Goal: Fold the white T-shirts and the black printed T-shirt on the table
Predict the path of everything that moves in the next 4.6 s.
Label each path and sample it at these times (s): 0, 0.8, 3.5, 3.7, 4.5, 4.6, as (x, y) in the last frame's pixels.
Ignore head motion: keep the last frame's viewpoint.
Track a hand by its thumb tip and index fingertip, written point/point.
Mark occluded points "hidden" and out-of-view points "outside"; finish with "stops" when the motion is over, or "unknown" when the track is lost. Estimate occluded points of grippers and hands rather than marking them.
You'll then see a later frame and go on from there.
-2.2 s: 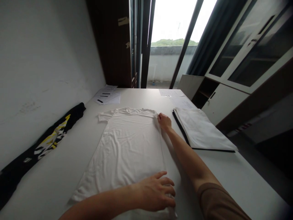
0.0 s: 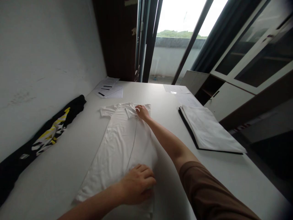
white T-shirt: (126, 147) (129, 153) (136, 152) (137, 152) (137, 149) (138, 148)
left hand: (152, 196)/(154, 188) (124, 157)/(126, 148) (126, 192)/(134, 195) (127, 197)/(134, 200) (135, 158)/(138, 146) (136, 160)/(139, 147)
right hand: (136, 110)/(135, 108) (133, 114)/(133, 111) (143, 108)/(141, 104) (146, 111)/(145, 107) (146, 112)/(144, 110) (144, 111)/(142, 109)

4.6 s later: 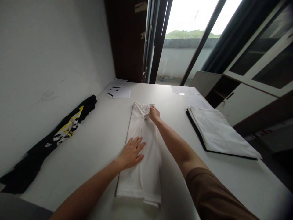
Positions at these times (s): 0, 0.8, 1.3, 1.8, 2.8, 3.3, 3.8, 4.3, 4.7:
left hand: (143, 156)/(146, 144) (149, 170)/(152, 154) (149, 172)/(152, 156) (152, 174)/(153, 156) (152, 176)/(153, 159) (152, 185)/(157, 165) (153, 192)/(161, 174) (154, 204)/(165, 188) (147, 185)/(145, 178)
right hand: (151, 111)/(149, 109) (139, 106)/(138, 104) (133, 107)/(132, 103) (137, 104)/(134, 104) (136, 113)/(136, 108) (140, 108)/(140, 104) (147, 115)/(147, 111) (143, 126)/(141, 119) (150, 124)/(148, 122)

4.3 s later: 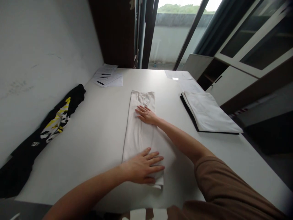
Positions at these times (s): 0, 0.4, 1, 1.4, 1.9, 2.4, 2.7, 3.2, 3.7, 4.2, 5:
white T-shirt: (143, 133) (141, 132) (140, 134) (141, 135) (141, 134) (142, 134) (144, 129) (146, 125) (147, 125) (146, 125) (146, 128)
left hand: (156, 183)/(165, 168) (149, 168)/(146, 162) (136, 163)/(139, 164) (132, 159)/(137, 161) (140, 162)/(146, 161) (143, 188)/(144, 178) (142, 170)/(147, 161) (128, 158)/(132, 161) (143, 163)/(139, 158) (143, 162)/(145, 164) (148, 159)/(154, 147)
right hand: (139, 114)/(137, 108) (147, 112)/(144, 110) (141, 113)/(140, 114) (139, 117)/(137, 112) (143, 115)/(140, 116) (140, 118)/(137, 114) (143, 113)/(140, 109) (145, 109)/(143, 105) (146, 110)/(144, 108) (145, 111)/(144, 108) (137, 117)/(137, 110)

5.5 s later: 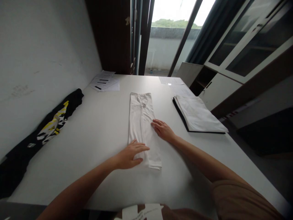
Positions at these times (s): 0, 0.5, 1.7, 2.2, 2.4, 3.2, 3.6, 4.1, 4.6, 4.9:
white T-shirt: (143, 127) (143, 128) (149, 157) (143, 149) (141, 145) (139, 139) (142, 139) (143, 135) stops
left hand: (143, 164)/(152, 152) (126, 152)/(137, 146) unknown
right hand: (154, 126)/(150, 122) (159, 153)/(152, 143) (165, 194)/(161, 200) (150, 125)/(148, 128) (147, 120)/(146, 123) (148, 116)/(150, 119) (150, 115)/(152, 118) (153, 113)/(154, 116) (143, 131)/(143, 122) (146, 122)/(147, 114)

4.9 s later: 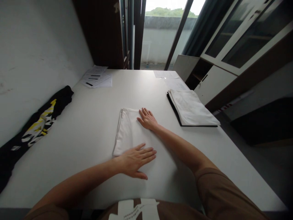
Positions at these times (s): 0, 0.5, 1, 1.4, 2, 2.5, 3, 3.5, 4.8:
left hand: (149, 180)/(158, 157) (143, 171)/(151, 152) (142, 170)/(150, 153) (142, 168)/(150, 152) (143, 170)/(150, 162) (144, 175)/(153, 163) (142, 158)/(147, 149) (114, 139)/(118, 137) (115, 147)/(118, 145)
right hand: (138, 118)/(140, 110) (137, 113)/(136, 107) (121, 134)/(117, 123) (118, 119)/(117, 110) (118, 127)/(113, 120) (112, 133)/(112, 122) (131, 104)/(131, 99) (132, 126)/(129, 119) (127, 124)/(125, 118)

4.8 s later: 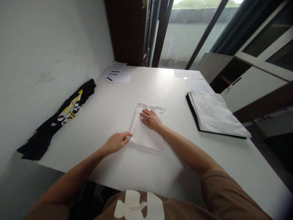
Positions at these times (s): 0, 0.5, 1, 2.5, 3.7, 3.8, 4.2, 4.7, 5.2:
left hand: (130, 138)/(132, 137) (135, 154)/(139, 140) (151, 153)/(158, 143) (151, 166)/(163, 151) (151, 125)/(152, 117) (155, 121)/(155, 113) (145, 109)/(143, 103) (141, 137)/(142, 123) (134, 139)/(137, 129)
right hand: (142, 120)/(140, 114) (146, 117)/(146, 110) (156, 117)/(156, 111) (160, 117)/(163, 108) (163, 113)/(164, 106) (160, 114)/(161, 107) (162, 115)/(165, 108) (157, 130)/(162, 120) (164, 141)/(165, 131)

